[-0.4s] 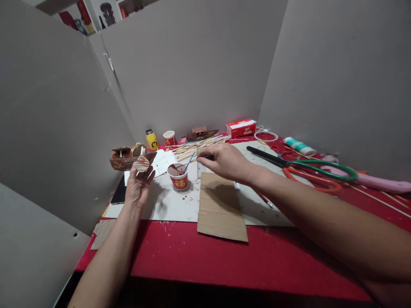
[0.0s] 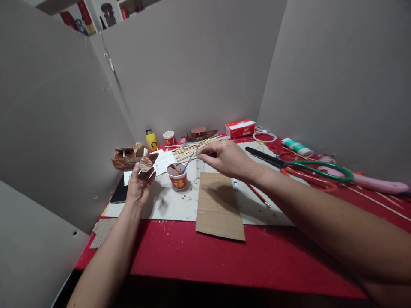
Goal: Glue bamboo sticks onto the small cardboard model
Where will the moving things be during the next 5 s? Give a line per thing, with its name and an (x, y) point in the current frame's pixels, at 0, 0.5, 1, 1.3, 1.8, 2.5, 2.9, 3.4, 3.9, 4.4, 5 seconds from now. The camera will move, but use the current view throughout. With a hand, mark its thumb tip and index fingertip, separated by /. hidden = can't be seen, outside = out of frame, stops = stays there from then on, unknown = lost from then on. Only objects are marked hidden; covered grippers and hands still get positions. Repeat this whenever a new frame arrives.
thin bamboo stick with brown tip: (193, 158) (200, 152) (182, 158) (177, 163) (175, 166) (174, 166) (173, 167) (172, 165) (172, 166) (170, 167) (167, 167)
left hand: (139, 163)/(142, 163) (144, 163)/(145, 164) (146, 164)/(148, 164) (147, 164)/(149, 165) (144, 163)/(148, 165) (143, 164)/(147, 165) (142, 163)/(146, 165) (142, 163)/(146, 165) (141, 163)/(146, 165) (138, 162)/(142, 163) (137, 162)/(141, 164)
right hand: (201, 156)/(197, 161) (202, 148)/(205, 151) (189, 155)/(196, 160) (184, 161)/(190, 167) (182, 165)/(187, 170) (179, 167)/(189, 171) (180, 167)/(188, 172) (179, 165)/(188, 169) (179, 166)/(186, 171) (180, 167)/(187, 172) (178, 165)/(181, 175)

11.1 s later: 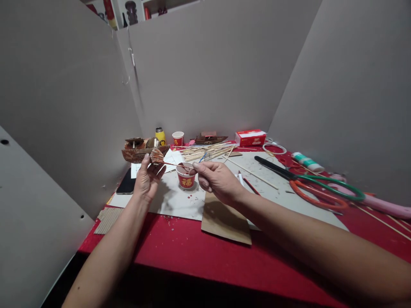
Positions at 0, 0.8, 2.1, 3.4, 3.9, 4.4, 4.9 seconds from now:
thin bamboo stick with brown tip: (180, 166) (196, 162) (187, 166) (205, 148) (184, 155) stops
right hand: (193, 162)/(191, 176) (202, 155)/(200, 162) (186, 165)/(186, 170) (217, 142)/(220, 146) (195, 143)/(200, 151) stops

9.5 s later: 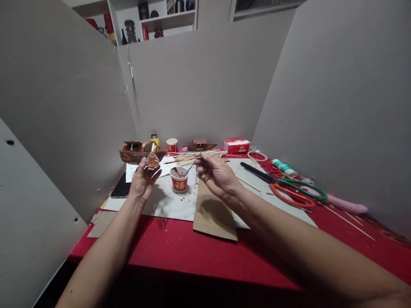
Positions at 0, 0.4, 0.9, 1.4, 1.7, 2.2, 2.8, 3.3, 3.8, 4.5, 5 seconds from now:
brown cardboard model boat: (142, 154) (142, 156) (148, 155) (151, 152) (153, 152) (157, 152) (158, 151) (156, 151) (151, 150) (144, 150) (152, 150)
thin bamboo stick with brown tip: (185, 160) (193, 152) (178, 146) (182, 142) (187, 142) (189, 146) (194, 145) (200, 137) (200, 139) (198, 149) (208, 128)
left hand: (145, 158)/(149, 160) (152, 159)/(150, 158) (157, 162)/(153, 158) (158, 163)/(159, 157) (159, 164)/(161, 157) (163, 166)/(164, 157) (164, 166)/(166, 158) (160, 163)/(167, 161) (154, 162)/(163, 160) (149, 161)/(155, 158) (167, 171)/(153, 156)
right hand: (198, 151)/(201, 157) (206, 144)/(208, 149) (186, 130)/(191, 140) (193, 127)/(195, 137) (199, 127)/(201, 137) (199, 131)/(200, 142) (200, 129)/(202, 143) (211, 125)/(210, 135) (199, 147)/(202, 140) (193, 156)/(199, 147) (204, 142)/(209, 127)

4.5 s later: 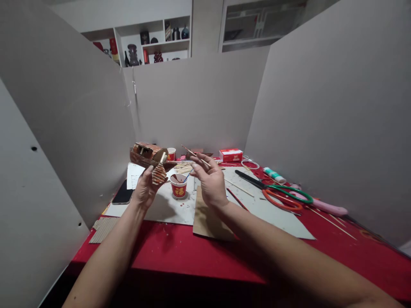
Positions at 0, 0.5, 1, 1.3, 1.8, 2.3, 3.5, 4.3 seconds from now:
brown cardboard model boat: (148, 157) (156, 157) (156, 157) (158, 157) (172, 167) (173, 166) stops
thin bamboo stick with brown tip: (196, 157) (205, 138) (203, 136) (204, 137) (213, 127) (216, 146) (191, 153) (198, 144)
left hand: (153, 166)/(157, 165) (169, 176)/(157, 162) (170, 178)/(150, 164) (166, 176)/(144, 162) (169, 180)/(152, 166) (170, 181)/(154, 165) (170, 180)/(158, 165) (172, 182)/(158, 166)
right hand: (193, 163)/(197, 155) (202, 150)/(206, 137) (199, 151)/(205, 136) (201, 153)/(206, 138) (213, 145)/(217, 130) (241, 134)/(228, 141) (213, 144)/(206, 148) (219, 138)/(213, 143)

